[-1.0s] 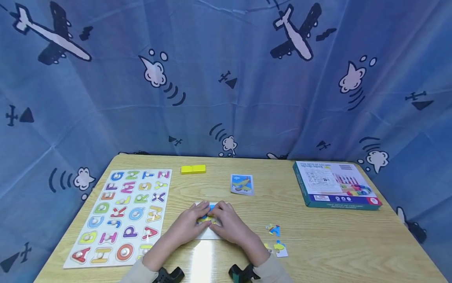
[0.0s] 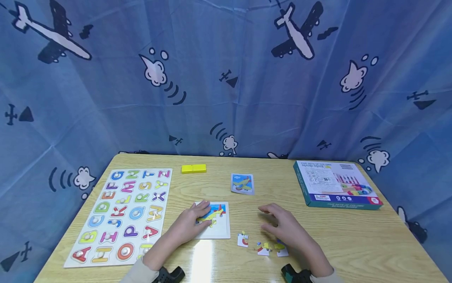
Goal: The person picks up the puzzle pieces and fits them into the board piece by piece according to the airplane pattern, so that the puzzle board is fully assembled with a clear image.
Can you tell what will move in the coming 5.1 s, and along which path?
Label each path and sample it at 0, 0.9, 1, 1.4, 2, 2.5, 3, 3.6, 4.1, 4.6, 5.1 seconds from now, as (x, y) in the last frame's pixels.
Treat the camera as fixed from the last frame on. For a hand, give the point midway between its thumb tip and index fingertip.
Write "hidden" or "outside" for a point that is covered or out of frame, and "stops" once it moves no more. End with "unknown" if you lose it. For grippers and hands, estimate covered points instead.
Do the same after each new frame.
blue and yellow puzzle piece: (275, 229) (275, 228) (275, 228) (275, 225) (269, 225) (252, 222) (231, 218) (221, 219) stops
right hand: (266, 216) (281, 225) (281, 225) (281, 223) (275, 222) (258, 219) (238, 215) (228, 216) (227, 217) (228, 216) (229, 214)

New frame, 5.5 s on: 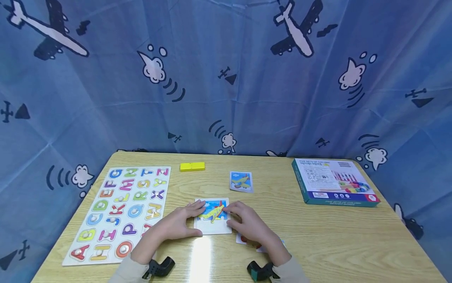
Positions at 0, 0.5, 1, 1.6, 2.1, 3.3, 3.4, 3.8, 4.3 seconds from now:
white puzzle piece with red mark: (240, 239) (240, 239) (241, 239) (239, 239) (223, 230) (199, 225) stops
right hand: (233, 215) (244, 229) (247, 237) (245, 236) (228, 229) (208, 225) (208, 225) (212, 220) (233, 224)

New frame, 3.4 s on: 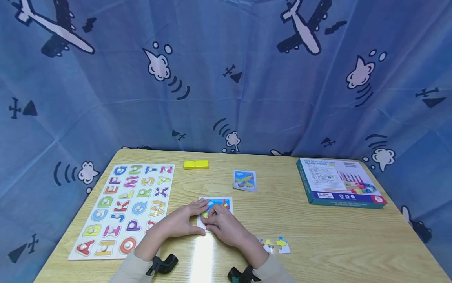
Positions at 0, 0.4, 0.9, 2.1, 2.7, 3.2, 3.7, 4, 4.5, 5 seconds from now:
white, yellow and red puzzle piece: (268, 245) (268, 245) hidden (264, 244) (256, 235) (239, 227) (219, 224) (215, 224) stops
right hand: (211, 224) (216, 218) (237, 223) (267, 243) (260, 234) (244, 227) (225, 221) stops

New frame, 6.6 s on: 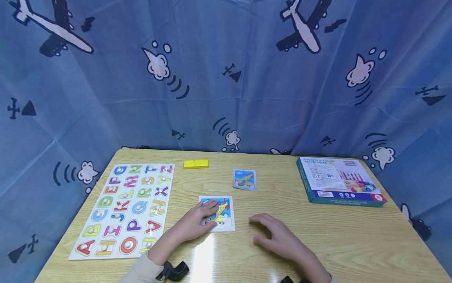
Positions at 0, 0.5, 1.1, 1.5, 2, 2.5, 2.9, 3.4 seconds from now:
white and yellow puzzle piece with blue tab: (283, 244) (283, 244) (283, 244) (279, 241) (261, 235) (238, 226) (227, 224) (226, 224)
right hand: (257, 227) (281, 239) (284, 244) (280, 240) (263, 233) (241, 224) (231, 222) (230, 222)

